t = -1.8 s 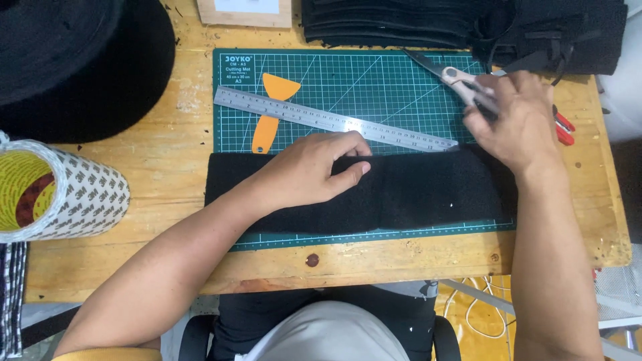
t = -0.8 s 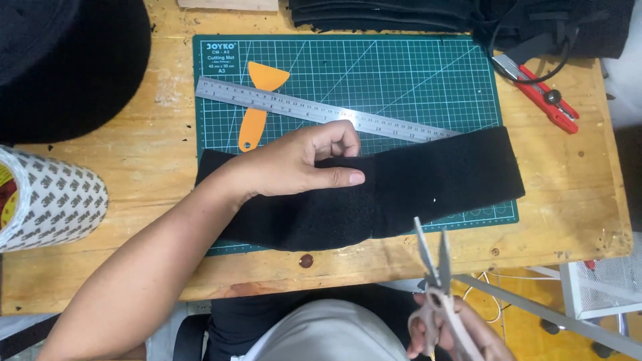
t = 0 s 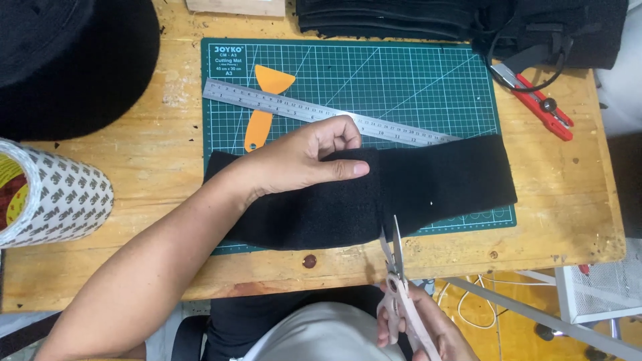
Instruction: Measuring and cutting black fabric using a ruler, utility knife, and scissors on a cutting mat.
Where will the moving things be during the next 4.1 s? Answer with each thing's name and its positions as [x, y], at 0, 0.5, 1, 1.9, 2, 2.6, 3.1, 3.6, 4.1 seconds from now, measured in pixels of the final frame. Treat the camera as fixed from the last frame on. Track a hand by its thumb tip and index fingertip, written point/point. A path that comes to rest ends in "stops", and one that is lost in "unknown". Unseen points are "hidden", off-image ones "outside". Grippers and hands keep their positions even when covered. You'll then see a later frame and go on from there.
scissors with pale pink handles: [396, 286] [388, 269] [393, 267] [389, 272] [388, 271] [390, 277] [384, 257] [392, 231] [393, 229]
large black fabric strip: [296, 208] [293, 207] [294, 210] [294, 216] [293, 217] [291, 217] [290, 208] [299, 211] [299, 184]
small black fabric piece: [448, 182] [447, 185] [447, 183] [443, 190] [441, 188] [431, 185] [432, 181] [447, 175] [447, 175]
left hand: [363, 169]/[352, 158] [362, 169]/[352, 158] [364, 183]/[357, 162] [354, 191]/[363, 183] [355, 189]/[362, 181] [351, 191]/[364, 182] [355, 179]/[353, 165] [376, 157]/[340, 96] [369, 246]/[381, 237]
right hand: [418, 352]/[380, 286] [403, 332]/[374, 272] [395, 319]/[379, 268] [405, 323]/[368, 268] [403, 320]/[368, 269] [426, 329]/[367, 281] [390, 306]/[367, 265] [398, 277]/[378, 241] [400, 277]/[377, 239]

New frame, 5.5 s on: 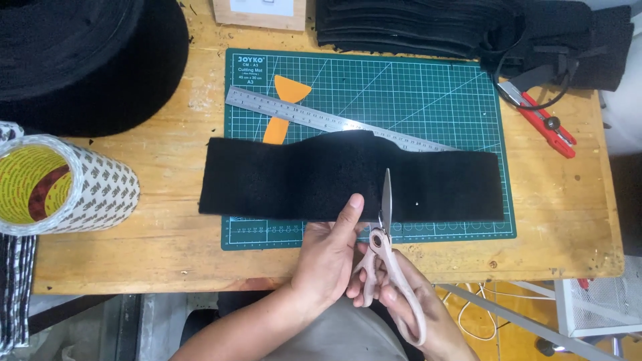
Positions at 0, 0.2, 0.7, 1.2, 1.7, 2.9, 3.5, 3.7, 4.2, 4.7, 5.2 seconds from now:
scissors with pale pink handles: [380, 244] [384, 244] [388, 249] [393, 248] [393, 267] [400, 275] [387, 259] [386, 255] stops
left hand: [358, 198]/[363, 255] [355, 199]/[381, 238] [353, 201]/[379, 246] [355, 204]/[375, 238] [347, 203]/[346, 234] [348, 206]/[341, 250] [351, 216]/[394, 240] [353, 216]/[374, 262] [389, 235]/[384, 260] [382, 224]/[378, 260] [352, 202]/[373, 230]
right hand: [381, 286]/[360, 245] [393, 288]/[370, 235] [400, 299]/[369, 240] [409, 298]/[373, 239] [408, 318]/[370, 266] [415, 318]/[381, 280] [400, 302]/[364, 254] [402, 302]/[365, 252] [396, 299]/[369, 247] [396, 300]/[364, 252] [401, 295]/[356, 255]

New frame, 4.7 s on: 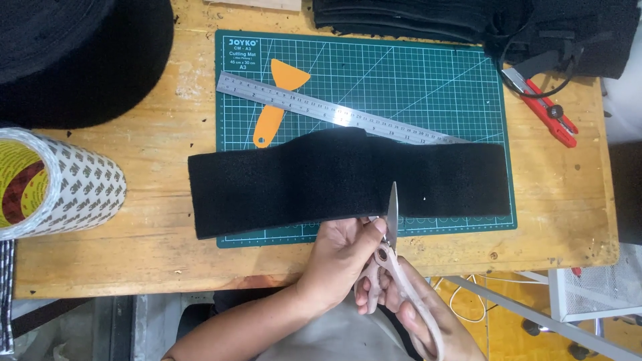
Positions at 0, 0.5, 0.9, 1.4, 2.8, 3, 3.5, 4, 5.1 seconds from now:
scissors with pale pink handles: [385, 258] [387, 255] [390, 251] [386, 248] [390, 243] [390, 243] [390, 243] stops
large black fabric strip: [286, 185] [282, 182] [287, 184] [290, 188] [292, 197] [292, 199] [292, 199] [292, 204] [292, 205]
left hand: [387, 222]/[383, 259] [354, 199]/[377, 227] [359, 208]/[382, 235] [357, 219]/[366, 259] [360, 229]/[377, 257] [360, 230]/[375, 260] [360, 230]/[373, 263] [366, 234]/[361, 281] [368, 236]/[363, 280]
right hand: [405, 303]/[367, 250] [410, 299]/[360, 254] [419, 298]/[363, 253] [402, 295]/[367, 242] [399, 287]/[365, 242] [403, 289]/[371, 243] [397, 285]/[365, 243] [407, 290]/[367, 251] [406, 284]/[366, 263]

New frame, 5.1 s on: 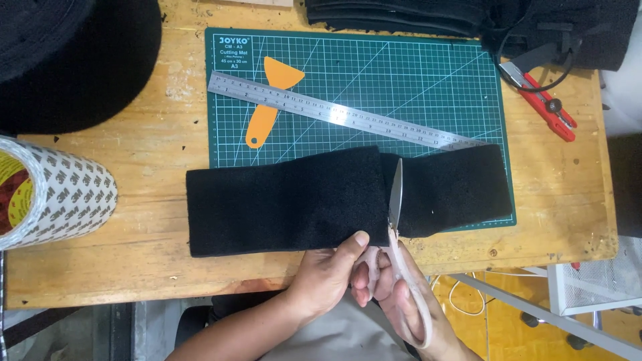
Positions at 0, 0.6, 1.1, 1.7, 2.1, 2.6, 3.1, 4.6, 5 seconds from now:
left hand: [365, 235]/[361, 280] [366, 237]/[361, 282] [365, 238]/[363, 286] [366, 240]/[363, 288] [358, 239]/[355, 285] [364, 224]/[363, 251] [363, 224]/[361, 253] [360, 223]/[365, 236] [360, 223]/[362, 255]
right hand: [403, 286]/[363, 264] [403, 286]/[363, 254] [404, 288]/[374, 235] [404, 289]/[363, 261] [392, 294]/[360, 262] [402, 302]/[365, 248] [398, 302]/[370, 242] [396, 295]/[365, 257] [397, 294]/[366, 249]

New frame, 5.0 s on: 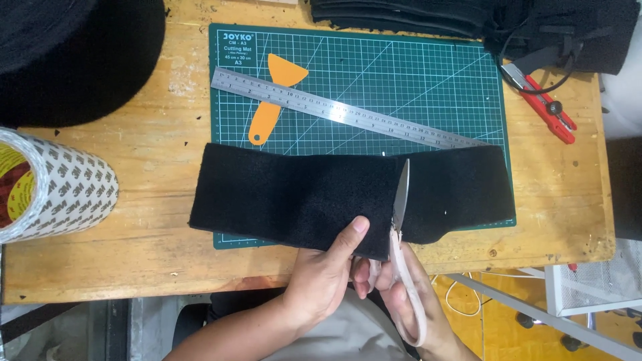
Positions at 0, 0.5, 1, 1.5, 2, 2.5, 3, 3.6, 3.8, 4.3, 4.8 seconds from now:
scissors with pale pink handles: [394, 243] [401, 244] [410, 246] [421, 234] [430, 236] [417, 236] [411, 232] [411, 229] stops
large black fabric strip: [295, 200] [299, 196] [308, 196] [334, 196] [332, 206] [326, 210] [322, 208] [320, 209] stops
left hand: [363, 222]/[364, 254] [364, 222]/[366, 244] [355, 224]/[362, 280] [357, 230]/[345, 174] [392, 185]/[366, 181] [390, 190]/[364, 188] [385, 188]/[357, 186] [385, 189]/[364, 188] [384, 187]/[357, 188] [383, 190]/[351, 188] [383, 192]/[369, 195]
right hand: [400, 292]/[368, 248] [416, 293]/[373, 227] [420, 302]/[385, 242] [429, 286]/[390, 235] [447, 284]/[382, 235] [423, 286]/[384, 237] [416, 277]/[379, 228] [420, 279]/[385, 213] [415, 273]/[374, 233] [416, 274]/[383, 215] [413, 275]/[382, 212]

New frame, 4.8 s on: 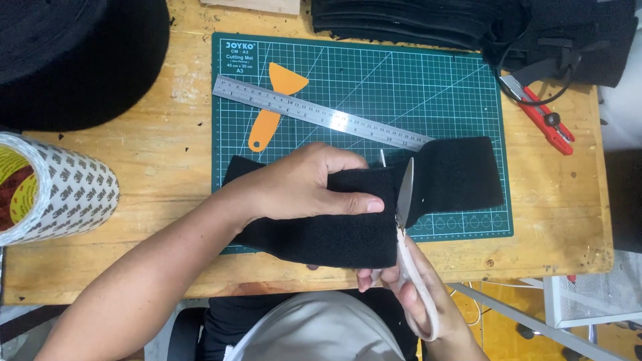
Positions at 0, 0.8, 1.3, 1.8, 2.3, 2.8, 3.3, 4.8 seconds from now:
scissors with pale pink handles: [401, 240] [451, 198] [469, 136] [451, 81] [449, 78] [448, 85] stops
large black fabric strip: [313, 224] [286, 210] [275, 209] [274, 210] [271, 206] [281, 207] [278, 191] hidden
small black fabric piece: [456, 175] [456, 175] [456, 175] [456, 175] [456, 175] [456, 175] [426, 205] [314, 214]
left hand: [378, 205]/[366, 206] [359, 173]/[353, 176] [356, 177]/[357, 158] [356, 177]/[359, 160] [352, 168]/[354, 153] [358, 164]/[361, 148] [341, 132]/[338, 102] unknown
right hand: [407, 287]/[379, 223] [429, 242]/[442, 197] [464, 179]/[496, 132] [464, 113]/[476, 75] [460, 116]/[475, 78] [482, 101]/[490, 64] [398, 189]/[410, 139] [284, 261]/[280, 213]

